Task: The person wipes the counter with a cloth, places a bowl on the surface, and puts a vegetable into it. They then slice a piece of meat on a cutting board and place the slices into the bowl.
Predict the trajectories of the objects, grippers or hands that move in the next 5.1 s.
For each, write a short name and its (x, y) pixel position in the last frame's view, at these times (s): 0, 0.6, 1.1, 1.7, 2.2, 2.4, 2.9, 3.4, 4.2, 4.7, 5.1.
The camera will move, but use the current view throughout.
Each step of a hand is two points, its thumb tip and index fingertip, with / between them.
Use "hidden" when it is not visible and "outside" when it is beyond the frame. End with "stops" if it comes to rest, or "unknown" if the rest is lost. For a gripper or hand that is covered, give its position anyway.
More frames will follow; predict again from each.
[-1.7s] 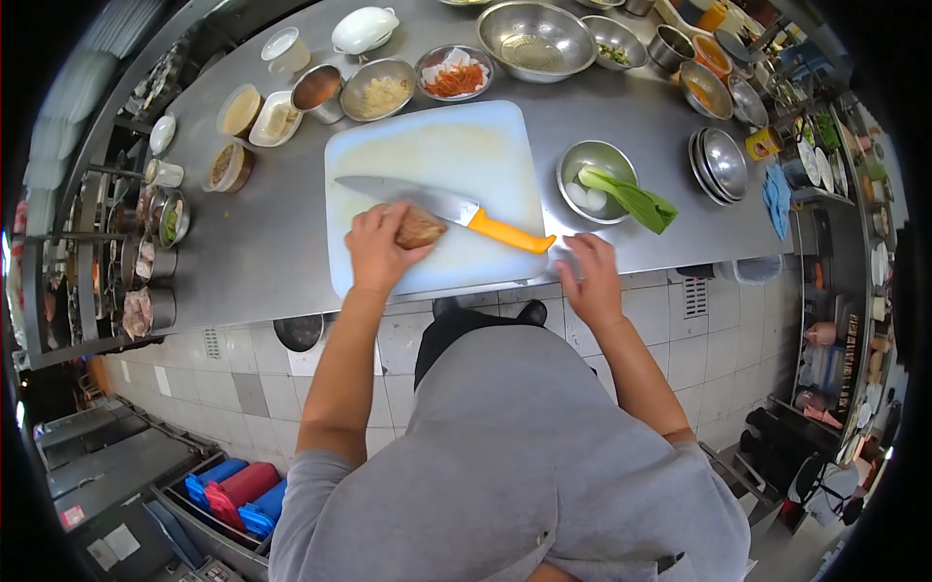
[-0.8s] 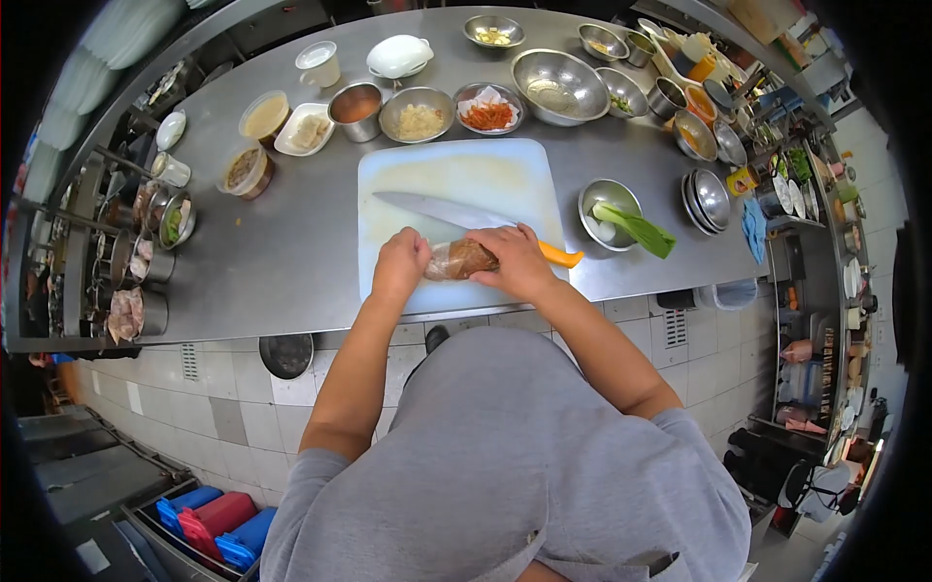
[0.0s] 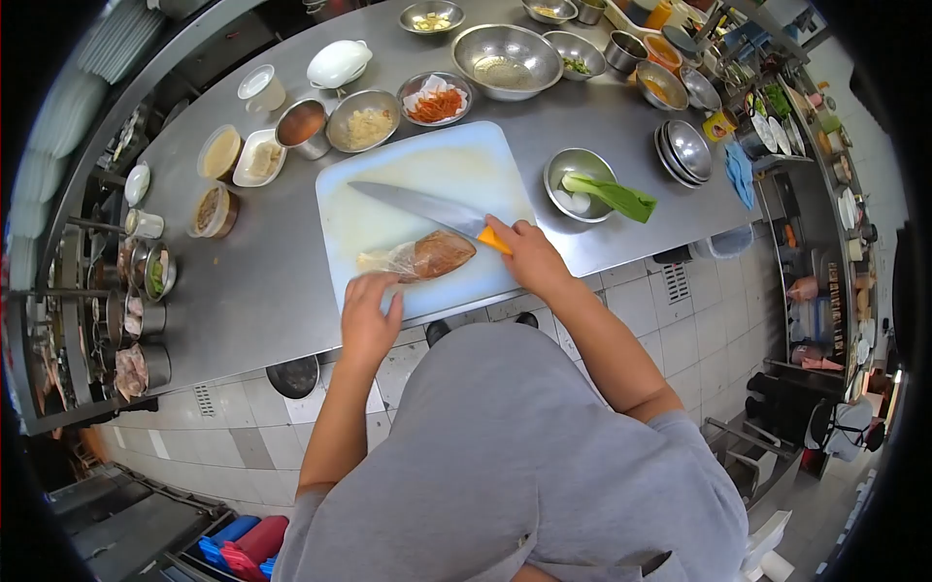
chef's knife with yellow handle: (454, 215) (489, 243) (487, 240) (488, 239) (486, 237) (487, 235) (485, 232) (501, 261) (492, 266) (475, 251) (475, 254)
brown piece of cooked meat in plastic wrap: (434, 255) (447, 248) (449, 253) (448, 254) (449, 254) (449, 254) (445, 237) (451, 239) (453, 235) stops
left hand: (406, 297)/(398, 287) (445, 240)/(443, 222) (447, 236)/(448, 233) (434, 221)/(432, 226) (418, 202)/(427, 212) (425, 286)/(422, 288) (441, 235)/(437, 217) (443, 234)/(444, 224) stops
right hand: (509, 254)/(494, 217) (535, 283)/(531, 249) (536, 282)/(530, 251) (536, 284)/(533, 253) (533, 284)/(531, 254) (532, 284)/(531, 254) (535, 292)/(526, 252) (570, 331)/(547, 289) (576, 333)/(542, 284) (549, 309)/(521, 271) (549, 311)/(517, 267)

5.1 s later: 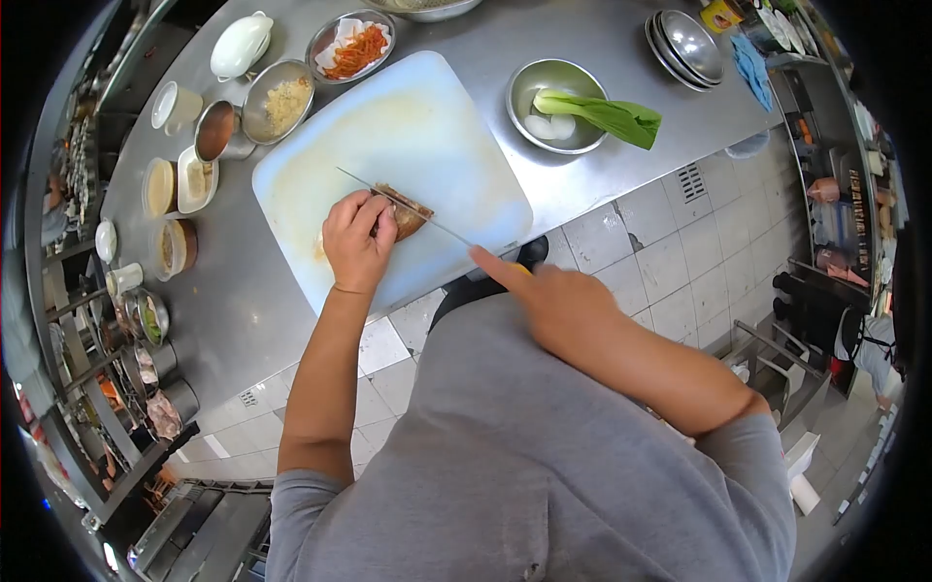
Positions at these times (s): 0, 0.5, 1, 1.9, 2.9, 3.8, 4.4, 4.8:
chef's knife with yellow handle: (437, 226) (420, 212) (446, 221) (447, 238) (404, 206) (427, 225) (434, 233) (398, 207)
right hand: (533, 299)/(483, 248) (504, 273)/(463, 232) (538, 295)/(494, 245) (537, 310)/(491, 260) (480, 263)/(439, 218) (526, 294)/(474, 245) (512, 303)/(469, 250) (466, 264)/(430, 220)

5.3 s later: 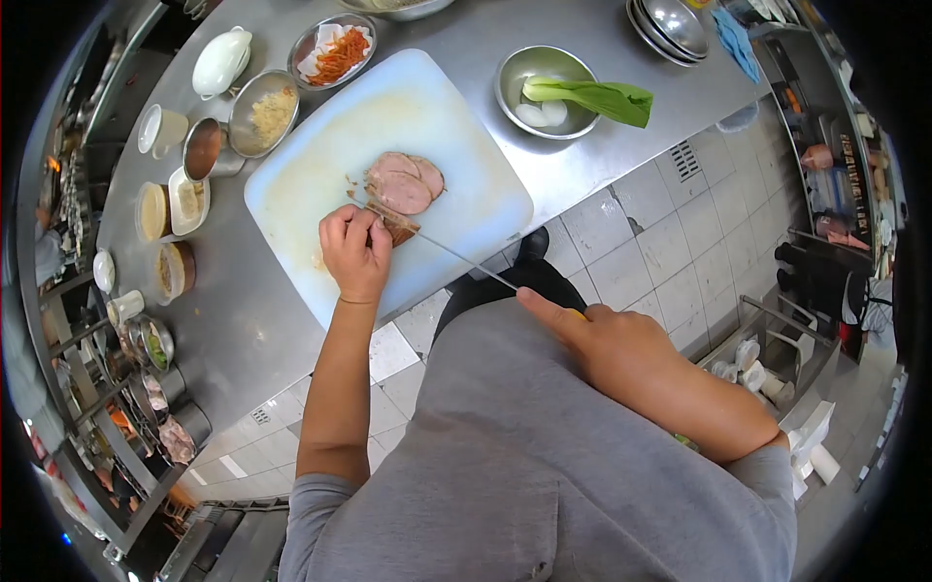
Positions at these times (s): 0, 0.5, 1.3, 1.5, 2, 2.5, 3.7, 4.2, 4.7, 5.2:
chef's knife with yellow handle: (473, 265) (419, 227) (387, 213) (399, 204) (471, 278) (448, 259) (545, 193) (581, 209) (590, 214) (596, 216)
stack of pink meat slices: (405, 182) (405, 182) (405, 182) (405, 182) (405, 182) (405, 182) (405, 182) (412, 190) (420, 201) (423, 205)
left hand: (376, 219)/(373, 212) (376, 216)/(373, 209) (377, 218)/(373, 210) (377, 220)/(373, 213) (376, 223)/(372, 216) (375, 222)/(371, 214) (391, 198)/(381, 135) (392, 216)/(402, 145) (392, 215)/(419, 168) (391, 211)/(419, 156)
right hand: (588, 340)/(528, 289) (518, 296)/(465, 247) (471, 268)/(428, 230) (481, 272)/(444, 227) (574, 361)/(527, 306) (547, 333)/(496, 280) (571, 277)/(572, 222) (603, 291)/(615, 241) (606, 293)/(625, 243) (610, 294)/(634, 242)

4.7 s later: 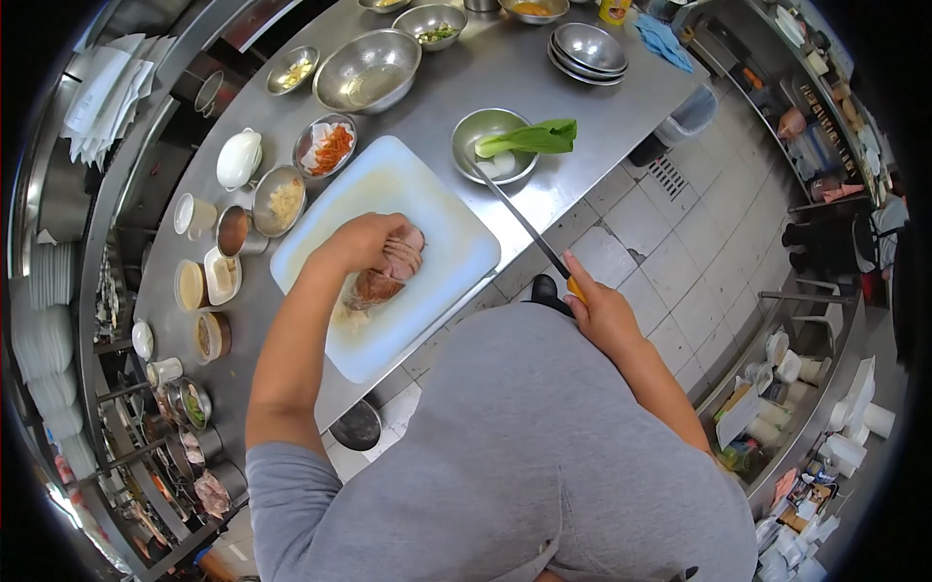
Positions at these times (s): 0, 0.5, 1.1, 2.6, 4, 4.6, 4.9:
chef's knife with yellow handle: (533, 233) (541, 234) (630, 184) (671, 289) (565, 293) (413, 277) (425, 299)
brown piece of cooked meat in plastic wrap: (377, 287) (377, 287) (377, 287) (377, 287) (378, 332) (262, 465) (203, 482)
stack of pink meat slices: (402, 252) (402, 254) (426, 209) (339, 26) stops
small steel bowl with bok choy: (494, 145) (494, 145) (494, 145) (343, 11) (341, 26) stops
left hand: (383, 266)/(398, 228) (383, 264)/(399, 219) (422, 227)/(417, 194) (330, 35)/(329, 34) (394, 337)/(336, 303) (271, 458)/(240, 455) (200, 472)/(195, 478)
right hand: (566, 297)/(568, 248) (573, 298)/(577, 246) (642, 262)/(655, 221) (647, 314)/(675, 295) (597, 349)/(604, 317) (476, 315)/(470, 286) (471, 361)/(478, 336)

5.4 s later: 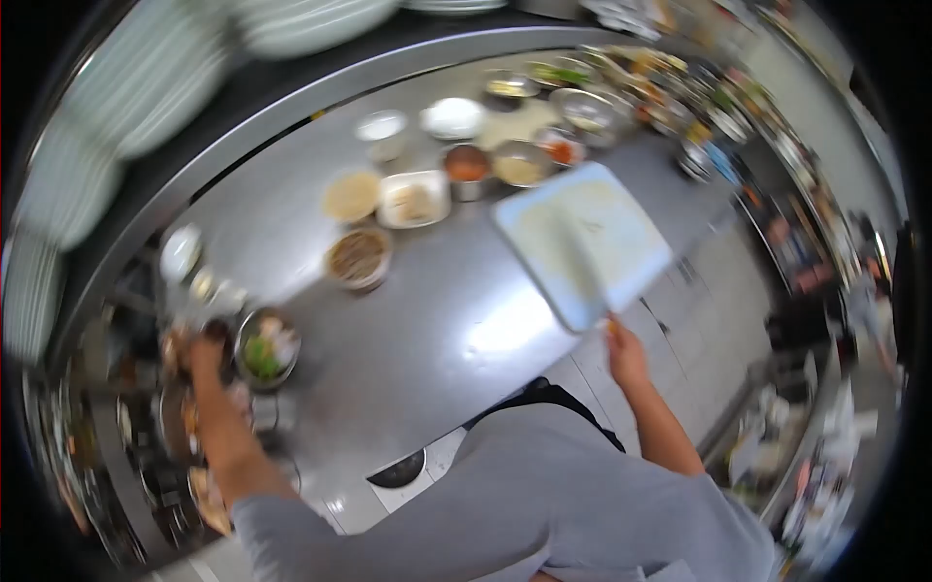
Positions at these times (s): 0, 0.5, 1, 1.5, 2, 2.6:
chef's knife with yellow handle: (585, 274) (645, 273) (623, 278) (659, 266) (641, 244) (652, 193)
left hand: (221, 330)/(203, 327) (257, 342)/(237, 329) (318, 326)/(303, 312) (482, 344)/(466, 328) (639, 304)/(632, 287) (688, 233)/(682, 223)
right hand: (608, 331)/(610, 310) (648, 314)/(655, 305) (635, 327)/(640, 311) (662, 320)/(668, 303) (657, 264)/(645, 246) (707, 228)/(717, 213)

